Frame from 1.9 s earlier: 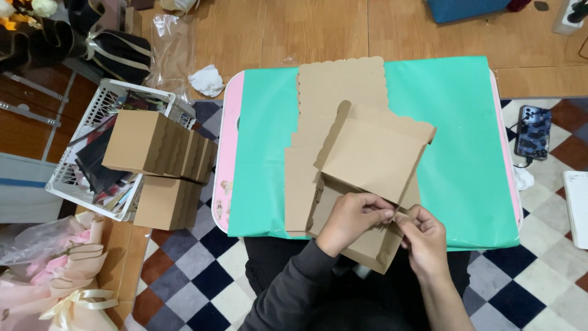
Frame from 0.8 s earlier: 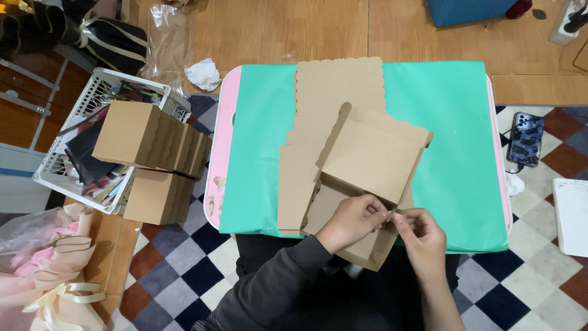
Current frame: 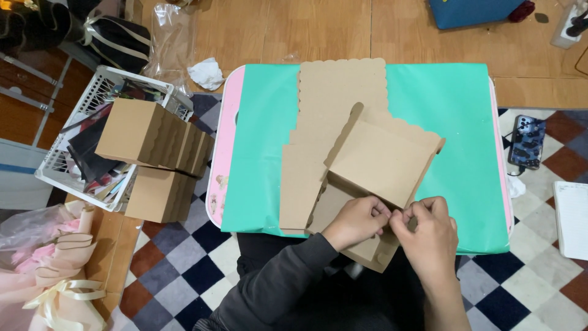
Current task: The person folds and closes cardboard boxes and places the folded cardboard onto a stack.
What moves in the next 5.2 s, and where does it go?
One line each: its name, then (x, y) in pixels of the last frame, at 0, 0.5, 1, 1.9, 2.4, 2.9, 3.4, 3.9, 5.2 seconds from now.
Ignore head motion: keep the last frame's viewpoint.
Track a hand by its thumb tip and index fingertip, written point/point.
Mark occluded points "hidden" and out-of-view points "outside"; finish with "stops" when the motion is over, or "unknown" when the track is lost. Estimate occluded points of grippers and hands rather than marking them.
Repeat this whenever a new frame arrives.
brown cardboard box with scalloped lid: (369, 188) (368, 187) (369, 182) (371, 193) (373, 197) (404, 247) (408, 249) (406, 248) (412, 251)
left hand: (385, 215)/(388, 219) (385, 207)/(386, 218) (383, 211)/(388, 219) (330, 198)/(335, 193) (326, 148)/(319, 137) (390, 232)/(407, 226) (392, 243)/(393, 221) (383, 237)/(393, 234) (394, 244)/(393, 244)
right hand: (397, 216)/(407, 223) (398, 213)/(410, 223) (391, 212)/(402, 230) (407, 205)/(418, 214) (411, 206)/(413, 206) (432, 229)/(441, 215) (426, 231)/(424, 224) (407, 234)/(417, 228) (417, 237)/(418, 223)

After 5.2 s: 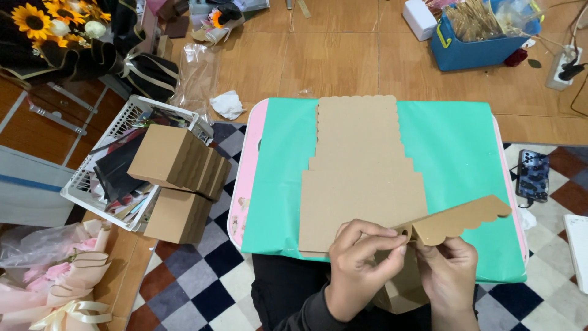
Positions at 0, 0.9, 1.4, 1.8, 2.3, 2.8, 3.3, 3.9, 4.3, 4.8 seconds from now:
brown cardboard box with scalloped lid: (418, 253) (435, 252) (440, 258) (425, 234) (412, 216) (387, 219) (394, 216) (391, 230) (392, 221) (384, 230)
left hand: (402, 242)/(401, 240) (411, 241)/(396, 219) (414, 252)/(402, 230) (399, 238)/(395, 218) (384, 229)/(368, 195) (353, 201)/(327, 165) (367, 217)/(347, 185) (359, 202)/(357, 197) (364, 210)/(341, 184) (440, 235)/(414, 212)
right hand: (422, 244)/(423, 232) (412, 237)/(416, 235) (404, 238)/(420, 229) (405, 245)/(406, 237) (415, 242)/(410, 238) (436, 211)/(455, 183) (432, 206)/(450, 185) (430, 211)/(437, 206) (435, 209)/(458, 188) (433, 229)/(438, 218)

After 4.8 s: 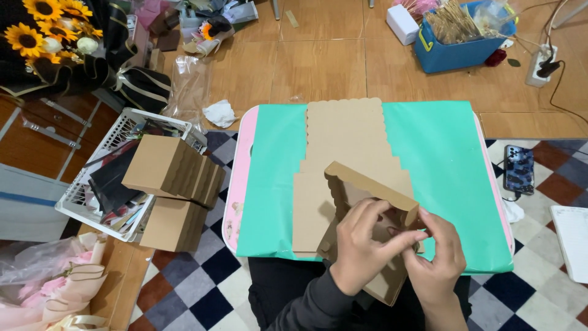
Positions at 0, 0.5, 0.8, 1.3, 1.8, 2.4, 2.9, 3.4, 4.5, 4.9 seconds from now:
left hand: (423, 231)/(398, 211) (400, 209)/(398, 211) (395, 219)/(395, 219) (405, 233)/(407, 235) (405, 237)/(404, 237) (406, 235)/(405, 228) (403, 228)/(401, 227) (404, 223)/(406, 227) (340, 221)/(314, 189) (325, 208)/(334, 190)
right hand: (420, 227)/(423, 215) (422, 221)/(410, 213) (422, 229)/(423, 221) (420, 232)/(420, 231) (415, 231)/(422, 237) (416, 240)/(427, 236) (413, 233)/(433, 221) (426, 223)/(426, 235) (437, 208)/(425, 189) (409, 220)/(409, 200)

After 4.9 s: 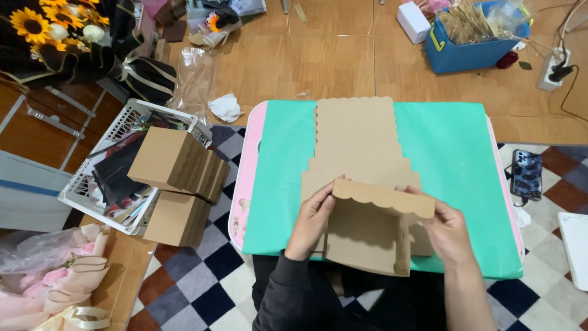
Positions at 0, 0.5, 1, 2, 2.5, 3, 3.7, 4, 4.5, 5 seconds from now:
brown cardboard box with scalloped lid: (375, 225) (382, 221) (392, 207) (385, 217) (388, 221) (366, 211) (305, 200) (322, 195) (312, 203) (305, 206)
left hand: (334, 195)/(343, 177) (330, 193)/(334, 168) (343, 183)/(357, 156) (361, 244)/(356, 200) (373, 272)/(369, 210) (348, 248)/(325, 211) (302, 237)/(270, 210) (315, 237)/(288, 208) (309, 244)/(272, 206) (302, 247)/(261, 210)
right hand: (415, 211)/(415, 192) (442, 199)/(429, 178) (440, 189)/(443, 162) (423, 250)/(423, 206) (405, 267)/(421, 232) (400, 234)/(413, 207) (348, 207)/(358, 189) (354, 210)/(369, 194) (335, 223)/(355, 205) (332, 227)/(352, 206)

